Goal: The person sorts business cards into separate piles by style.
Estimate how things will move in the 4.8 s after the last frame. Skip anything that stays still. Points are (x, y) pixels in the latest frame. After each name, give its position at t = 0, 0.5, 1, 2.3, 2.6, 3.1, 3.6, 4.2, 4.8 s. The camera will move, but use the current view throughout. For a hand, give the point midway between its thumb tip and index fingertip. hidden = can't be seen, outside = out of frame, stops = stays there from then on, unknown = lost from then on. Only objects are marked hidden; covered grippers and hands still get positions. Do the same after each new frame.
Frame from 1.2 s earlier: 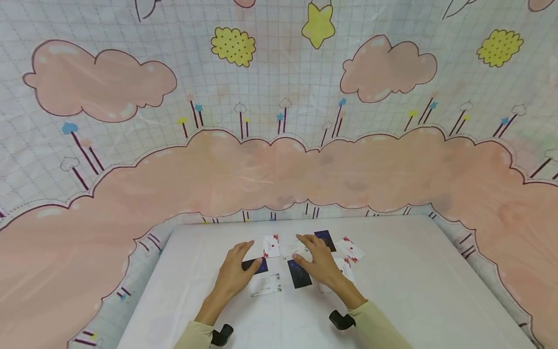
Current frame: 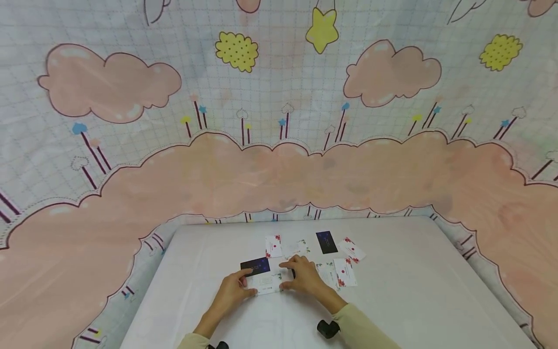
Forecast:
white business card with green leaves: (267, 283) (267, 283) (267, 285) (269, 280) (270, 284) (270, 292) (268, 295) (268, 296) (269, 291)
left hand: (249, 281) (249, 284) (250, 286) (251, 284) (253, 287) (252, 295) (251, 296) (250, 291) (251, 270)
right hand: (274, 276) (273, 280) (274, 283) (277, 280) (279, 284) (278, 292) (277, 295) (278, 292) (290, 268)

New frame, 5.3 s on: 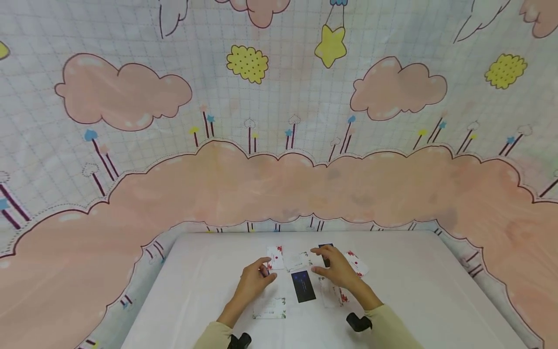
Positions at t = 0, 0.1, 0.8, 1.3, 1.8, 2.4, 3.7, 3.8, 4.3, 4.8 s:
left hand: (268, 266) (270, 264) (280, 259) (282, 262) (281, 264) (283, 265) (283, 259) (282, 259) (281, 258) (277, 259)

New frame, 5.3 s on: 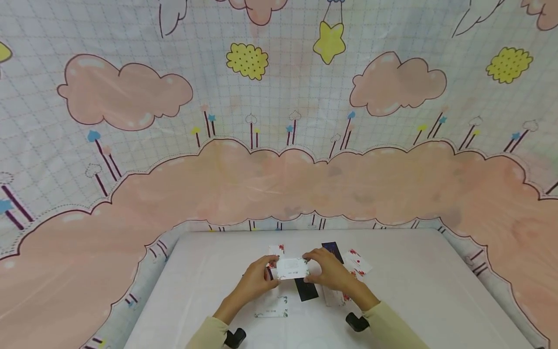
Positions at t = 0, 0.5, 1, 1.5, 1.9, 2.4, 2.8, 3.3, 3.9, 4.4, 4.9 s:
white business card with green leaves: (292, 268) (283, 281) (281, 289) (278, 298) (277, 301) (280, 302) (283, 299) (279, 289) (270, 298) stops
left hand: (273, 270) (264, 284) (259, 294) (256, 303) (254, 305) (256, 304) (256, 303) (256, 296) (258, 285) (269, 278) (285, 272)
right hand: (298, 268) (291, 282) (286, 293) (281, 301) (279, 302) (279, 303) (279, 301) (278, 293) (287, 279) (302, 272) (315, 274)

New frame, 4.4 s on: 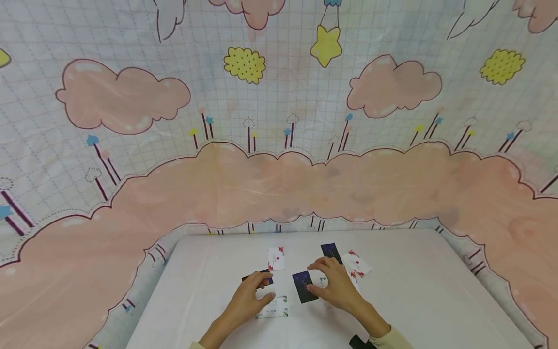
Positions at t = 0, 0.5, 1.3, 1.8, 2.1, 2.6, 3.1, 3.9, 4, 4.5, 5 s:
white business card with green leaves: (323, 281) (323, 281) (323, 281) (323, 281) (323, 281) (331, 287) (333, 291) stops
left hand: (268, 285) (285, 278) (309, 271) (313, 276) (313, 277) (315, 281) stops
right hand: (302, 278) (316, 280) (330, 287) (334, 294) (336, 296) stops

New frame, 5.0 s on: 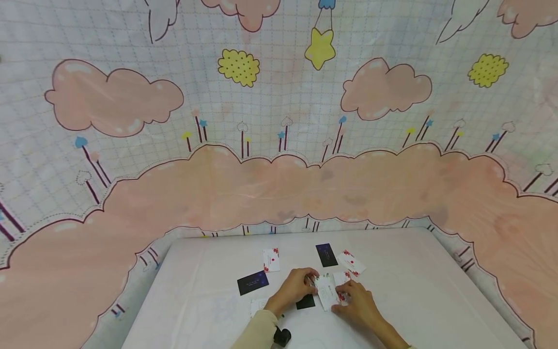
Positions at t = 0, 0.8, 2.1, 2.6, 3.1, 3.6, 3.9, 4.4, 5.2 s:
white business card with green leaves: (327, 291) (328, 283) (311, 283) (297, 286) (283, 292) (274, 297) (270, 298) (265, 301) (265, 305)
left hand: (312, 283) (312, 277) (294, 281) (279, 287) (265, 294) (257, 301) (253, 301) (248, 303) (249, 308)
right hand: (328, 299) (328, 290) (317, 286) (304, 288) (291, 292) (282, 297) (277, 299) (272, 302) (272, 305)

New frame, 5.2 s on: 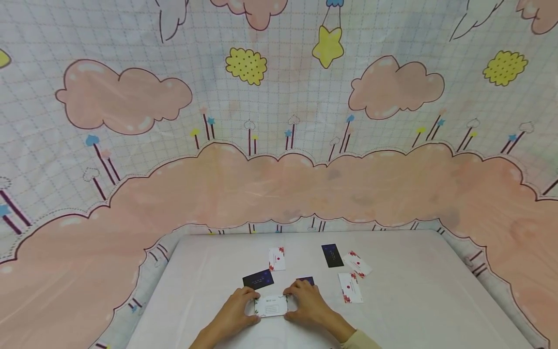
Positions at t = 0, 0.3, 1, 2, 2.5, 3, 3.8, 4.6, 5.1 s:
left hand: (255, 308) (256, 309) (256, 309) (241, 282) (239, 279) (241, 279) (242, 286) (242, 289) (242, 283)
right hand: (278, 306) (279, 306) (281, 306) (283, 272) (274, 268) (265, 272) (263, 277) stops

